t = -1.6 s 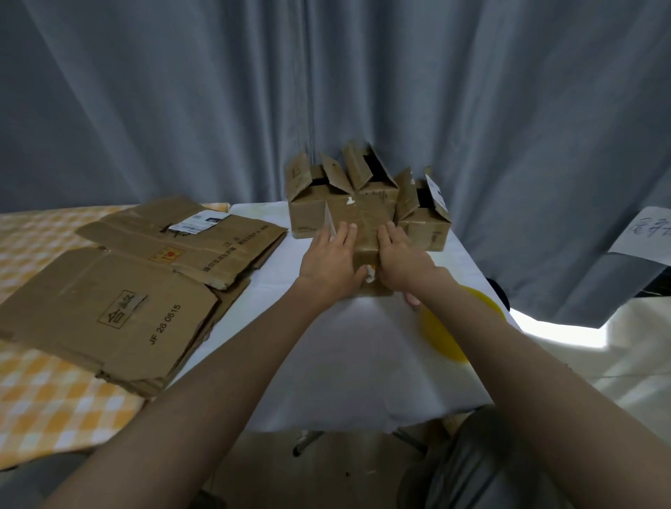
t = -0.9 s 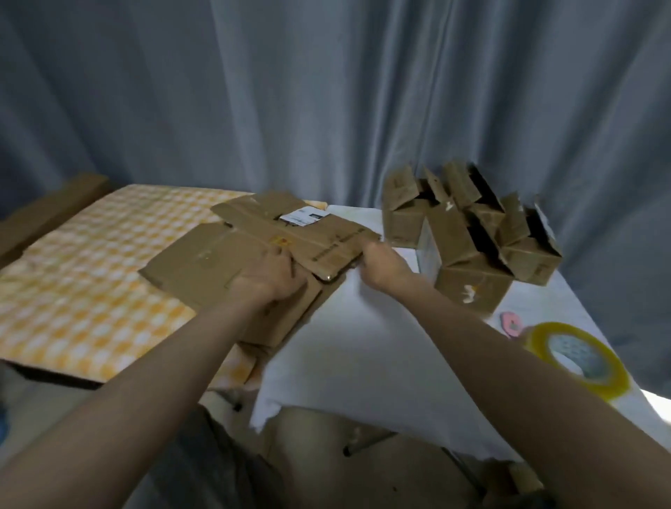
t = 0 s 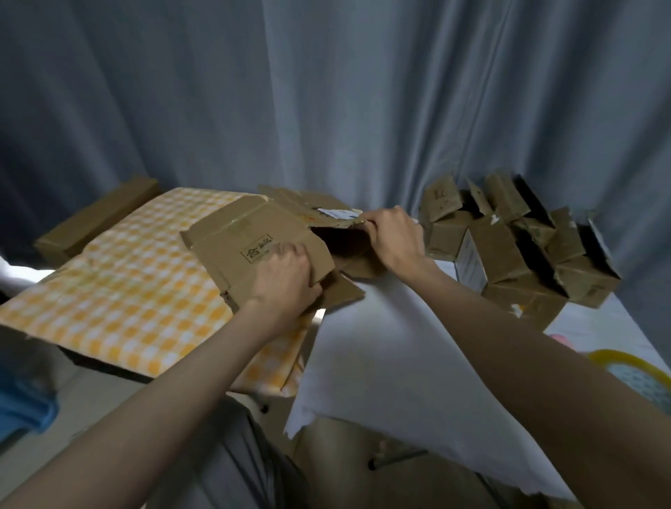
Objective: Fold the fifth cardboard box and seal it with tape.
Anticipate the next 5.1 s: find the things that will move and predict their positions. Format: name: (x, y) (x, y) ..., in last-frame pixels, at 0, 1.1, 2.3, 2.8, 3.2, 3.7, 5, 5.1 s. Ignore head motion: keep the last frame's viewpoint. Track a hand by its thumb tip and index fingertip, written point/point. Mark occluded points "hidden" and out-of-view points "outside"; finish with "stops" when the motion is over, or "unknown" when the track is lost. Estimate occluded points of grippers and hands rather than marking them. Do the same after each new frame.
large brown cardboard box: (288, 250) (321, 209) (416, 285) (416, 291) (390, 281) (407, 272) (421, 272) (425, 270)
left hand: (318, 276)/(296, 250) (242, 173)/(231, 193) (346, 133)/(324, 158) (353, 148)/(321, 172) (360, 137)/(343, 144) (324, 147)/(317, 157) (367, 106)/(368, 117) (366, 104)/(381, 120)
right hand: (368, 218)/(361, 221) (391, 198)/(399, 181) (538, 134)/(537, 173) (503, 131)/(511, 133) (460, 132)/(491, 136) (549, 139)/(557, 145) (486, 139)/(488, 119) (488, 129)/(472, 118)

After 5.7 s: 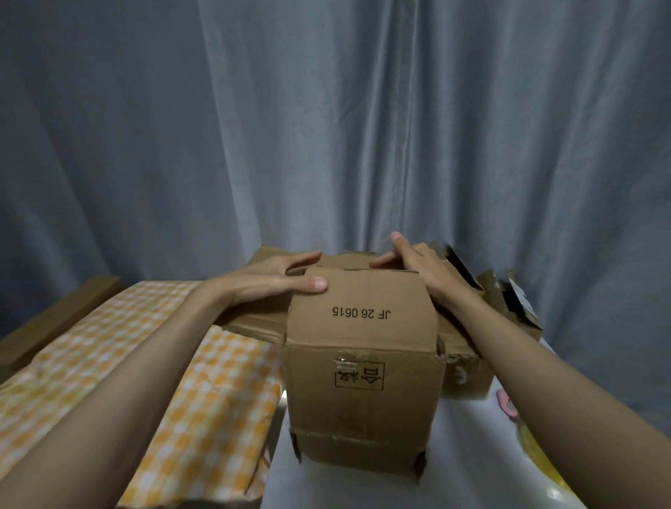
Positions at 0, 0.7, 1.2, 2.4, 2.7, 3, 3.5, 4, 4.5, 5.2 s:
large brown cardboard box: (359, 357) (363, 358) (363, 359) (363, 358) (376, 359) (349, 355) (368, 387) (365, 390) (370, 398) (375, 413)
yellow packing tape roll: (543, 455) (543, 455) (543, 455) (543, 455) (543, 455) (543, 455) (543, 455) (543, 455) (571, 459) (543, 396)
left hand: (329, 282)/(326, 253) (354, 302)/(346, 274) (344, 304)/(334, 286) (359, 289)/(338, 262) (378, 282)/(350, 257) (360, 273)/(337, 253) (359, 336)/(333, 312) (381, 356)/(368, 316) (386, 357)/(369, 319) (393, 359)/(369, 326)
right hand: (397, 232)/(373, 265) (446, 241)/(446, 243) (366, 284)/(366, 268) (366, 281)/(374, 262) (383, 279)/(388, 259) (365, 279)/(368, 263) (367, 322)/(366, 304) (392, 310)/(379, 302) (555, 471)/(557, 428) (522, 375)/(515, 342)

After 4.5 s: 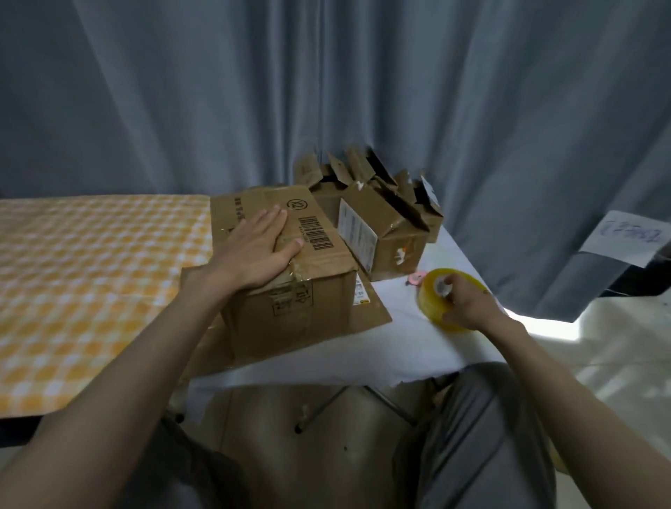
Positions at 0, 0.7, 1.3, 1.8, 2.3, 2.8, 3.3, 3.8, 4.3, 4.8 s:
large brown cardboard box: (285, 275) (291, 287) (285, 276) (285, 276) (285, 276) (285, 276) (272, 278) (279, 284) (289, 283) (284, 276)
yellow packing tape roll: (449, 298) (420, 223) (316, 159) (314, 164) (267, 109) (233, 146) (254, 168) (271, 172) (291, 175) (291, 193)
left hand: (300, 238)/(284, 207) (307, 240)/(285, 214) (302, 175)/(307, 150) (300, 183)/(304, 172) (242, 160)/(232, 148) (244, 164)/(234, 153) (251, 174)/(245, 161) (254, 183)/(245, 170) (265, 173)/(258, 163) (263, 155)/(257, 143)
right hand: (440, 317)/(446, 288) (418, 238)/(415, 211) (333, 214)/(333, 173) (331, 215)/(328, 175) (271, 119)/(308, 167) (289, 155)/(307, 210) (274, 191)/(286, 204) (297, 196)/(308, 206) (316, 194)/(321, 190) (295, 173)/(322, 201)

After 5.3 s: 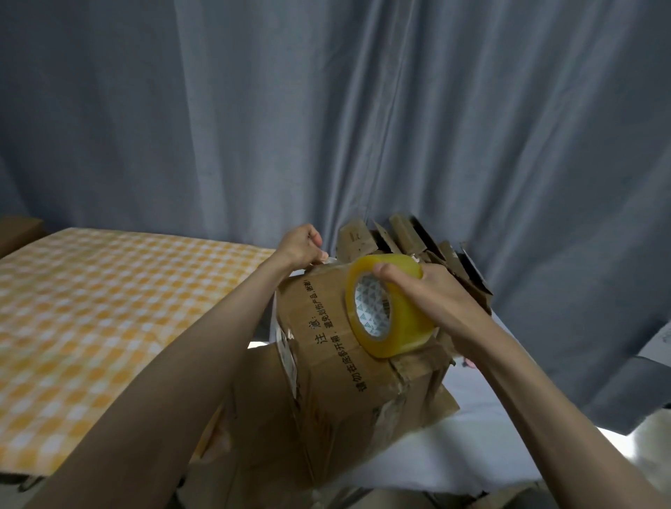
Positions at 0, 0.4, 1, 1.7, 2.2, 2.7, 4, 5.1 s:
large brown cardboard box: (348, 369) (348, 370) (340, 368) (341, 376) (395, 400) (355, 369) (342, 365) (362, 353)
yellow packing tape roll: (390, 304) (383, 302) (384, 300) (397, 293) (429, 245) (373, 230) (459, 300) (432, 351)
left hand: (323, 256)/(318, 245) (314, 264)/(314, 252) (318, 259)/(328, 269) (333, 260)/(316, 276) (324, 235)/(302, 251) (271, 245)/(248, 265) (329, 312)/(309, 270) (432, 335)/(399, 274)
right hand: (374, 263)/(372, 278) (362, 261)/(367, 286) (388, 304)/(385, 290) (390, 319)/(410, 323) (440, 256)/(437, 263) (392, 242)/(392, 241) (467, 291)/(458, 258) (433, 336)/(431, 315)

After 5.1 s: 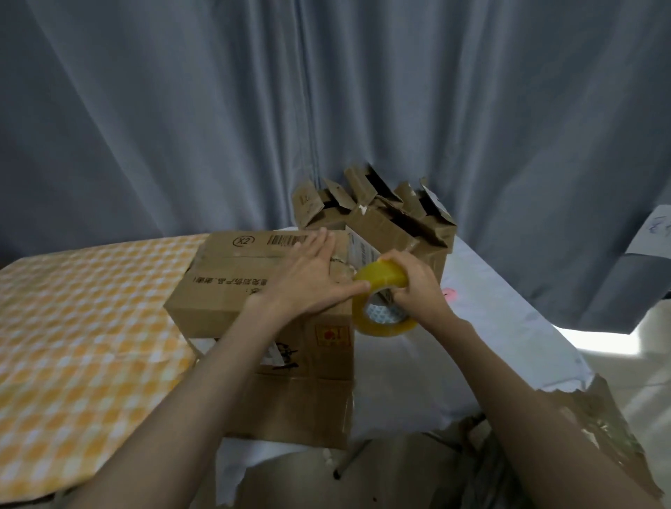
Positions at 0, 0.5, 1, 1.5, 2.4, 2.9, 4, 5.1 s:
yellow packing tape roll: (385, 299) (387, 299) (393, 298) (383, 304) (388, 298) (388, 298) (394, 296) (402, 310)
small pink box cutter: (449, 295) (442, 297) (456, 289) (396, 269) (461, 280) hidden (468, 324) (468, 324)
left hand: (368, 283)/(333, 227) (358, 282)/(331, 227) (374, 280)/(372, 232) (381, 263)/(362, 252) (385, 264)/(381, 258) (383, 266)/(375, 253) (360, 269)/(362, 249) (355, 277)/(366, 252)
right hand: (384, 283)/(376, 263) (443, 297)/(439, 300) (453, 281)/(447, 288) (387, 263)/(397, 263) (451, 273)/(455, 276) (399, 256)/(395, 252) (371, 268)/(363, 272) (402, 272)/(393, 272)

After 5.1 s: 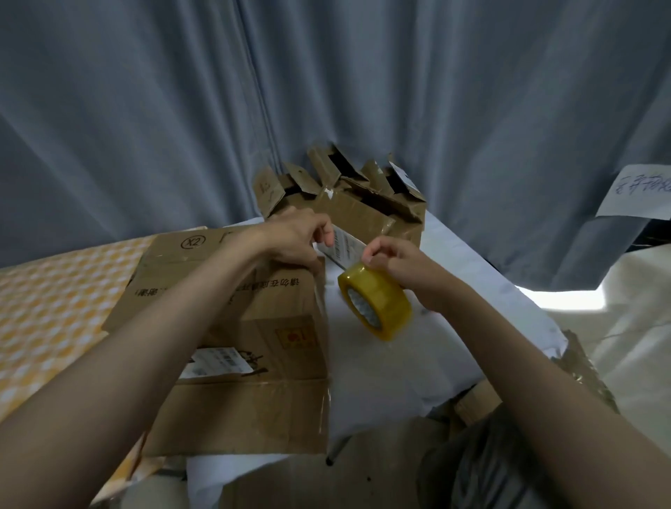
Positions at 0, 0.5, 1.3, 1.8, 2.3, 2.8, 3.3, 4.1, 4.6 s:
yellow packing tape roll: (374, 300) (375, 304) (380, 302) (363, 378) (332, 384) (320, 377) (325, 373) (361, 336) (364, 358)
left hand: (321, 271)/(331, 242) (356, 263)/(346, 239) (378, 243)/(370, 242) (311, 193)/(307, 192) (308, 192)/(305, 192) (309, 211)/(305, 208) (308, 207)/(298, 209) (316, 216)/(308, 217) (316, 247)/(294, 213)
right hand: (371, 260)/(361, 261) (368, 263)/(365, 265) (380, 297)/(374, 291) (352, 389)/(344, 372) (325, 358)/(293, 387) (312, 347)/(284, 367) (310, 339)/(293, 356) (346, 291)/(333, 314) (347, 312)/(336, 332)

